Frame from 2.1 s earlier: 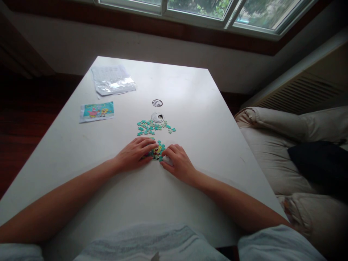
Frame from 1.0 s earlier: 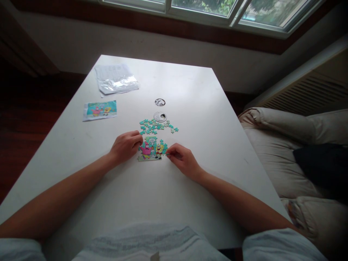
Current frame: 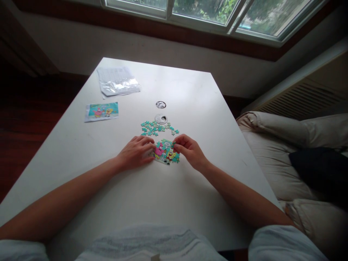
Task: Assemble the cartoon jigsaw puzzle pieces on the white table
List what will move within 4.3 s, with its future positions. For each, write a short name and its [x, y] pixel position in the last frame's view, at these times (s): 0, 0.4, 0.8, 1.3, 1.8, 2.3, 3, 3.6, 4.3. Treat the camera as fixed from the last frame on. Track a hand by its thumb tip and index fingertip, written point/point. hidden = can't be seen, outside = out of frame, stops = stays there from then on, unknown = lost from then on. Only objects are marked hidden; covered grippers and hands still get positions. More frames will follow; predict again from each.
small teal jigsaw piece: [173, 146] [155, 145] [152, 145] [153, 144] [152, 145] [151, 146] [152, 145] hidden hidden
left hand: [153, 157]/[157, 150] [151, 155]/[155, 147] [150, 154]/[148, 150] [150, 154]/[147, 150] [151, 154]/[147, 150] [151, 154]/[147, 151] [150, 153]/[147, 150] [151, 156]/[158, 153] [154, 157]/[158, 157]
right hand: [173, 146]/[174, 144] [160, 146]/[155, 147] [157, 144]/[153, 145] [157, 144]/[153, 142] [156, 146]/[152, 145] [154, 146]/[152, 146] [153, 146]/[152, 144] [168, 133]/[165, 132] [173, 125]/[171, 124]

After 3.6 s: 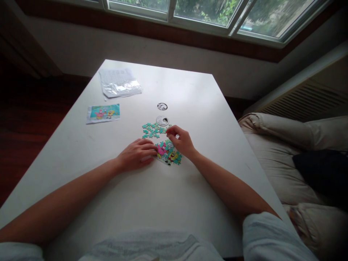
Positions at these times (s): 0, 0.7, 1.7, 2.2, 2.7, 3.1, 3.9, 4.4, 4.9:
partly assembled cartoon jigsaw puzzle: [168, 153] [169, 152] [166, 152] [164, 150] [161, 149] [157, 148] [157, 148] [157, 148] [156, 153]
pale green jigsaw piece: hidden [172, 128] [169, 129] [168, 131] [166, 133] [163, 149] [162, 152] [163, 154] hidden
left hand: [152, 159]/[159, 155] [155, 160]/[159, 160] [157, 162]/[162, 159] [158, 164]/[165, 160] [156, 162]/[163, 158] [153, 157]/[157, 156] [153, 157]/[156, 156] [153, 157]/[156, 156] [155, 161]/[160, 159]
right hand: [169, 135]/[167, 134] [175, 127]/[173, 126] [170, 130]/[169, 128] [169, 132]/[170, 130] [168, 135]/[168, 131] [165, 153]/[165, 152] [164, 155]/[164, 154] [164, 154]/[168, 154] [181, 128]/[184, 132]

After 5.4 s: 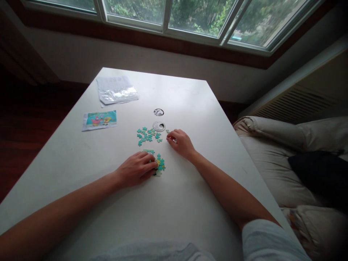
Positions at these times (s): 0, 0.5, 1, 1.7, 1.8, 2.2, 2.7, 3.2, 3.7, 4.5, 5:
light green jigsaw piece: [159, 141] [159, 141] [161, 144] [158, 146] [157, 147] [159, 148] [159, 148] [159, 147] [157, 149] stops
right hand: [168, 138]/[168, 140] [164, 143]/[161, 139] [162, 145]/[164, 144] [162, 146]/[158, 145] [162, 147]/[157, 144] [161, 149]/[161, 147] [161, 148]/[160, 148] [162, 148]/[159, 147] [159, 151]/[156, 148] [158, 153]/[156, 154] [158, 152]/[157, 153]

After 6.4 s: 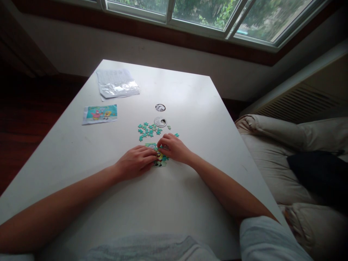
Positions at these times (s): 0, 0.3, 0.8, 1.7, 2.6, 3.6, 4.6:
light green jigsaw piece: [158, 147] [159, 147] [159, 146] [160, 143] [158, 146] [159, 144] [164, 137]
right hand: [160, 149]/[159, 148] [160, 148]/[160, 147] [160, 149]/[160, 148] [163, 144]/[164, 144] [162, 145]/[156, 146] [161, 145]/[158, 144] [167, 138]/[162, 134]

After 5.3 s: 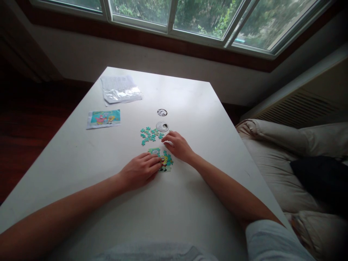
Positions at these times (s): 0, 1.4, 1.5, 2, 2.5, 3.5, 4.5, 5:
turquoise jigsaw piece: hidden [157, 142] [160, 143] [147, 156] [151, 152] [153, 152] [164, 142] [169, 141]
left hand: [158, 170]/[165, 166] [156, 169]/[163, 166] [154, 165]/[162, 165] [140, 144]/[145, 144] [148, 151]/[149, 150] [151, 154]/[152, 150] [151, 156]/[151, 157] [147, 151]/[150, 152]
right hand: [166, 143]/[162, 143] [158, 143]/[159, 140] [161, 145]/[162, 142] [151, 160]/[148, 159] [151, 152]/[152, 144] [155, 152]/[155, 151] [165, 145]/[164, 141] [168, 143]/[171, 141]

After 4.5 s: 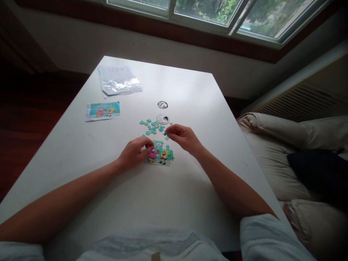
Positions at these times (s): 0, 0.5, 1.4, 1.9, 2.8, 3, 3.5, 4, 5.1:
turquoise jigsaw piece: [165, 133] [171, 132] [159, 144] [156, 145] [155, 146] [160, 142] [167, 135] [179, 127] hidden
left hand: [152, 147]/[152, 148] [148, 143]/[151, 144] [150, 145]/[152, 146] [153, 146]/[153, 147] [154, 148]/[152, 151] [155, 149]/[152, 152] [156, 162]/[162, 158] [155, 157]/[156, 158] [159, 154]/[161, 153]
right hand: [166, 136]/[166, 133] [169, 135]/[172, 133] [161, 145]/[162, 144] [158, 148]/[159, 148] [157, 150]/[155, 145] [161, 145]/[158, 140] [167, 136]/[165, 130] [179, 128]/[178, 125] [163, 121]/[159, 121]

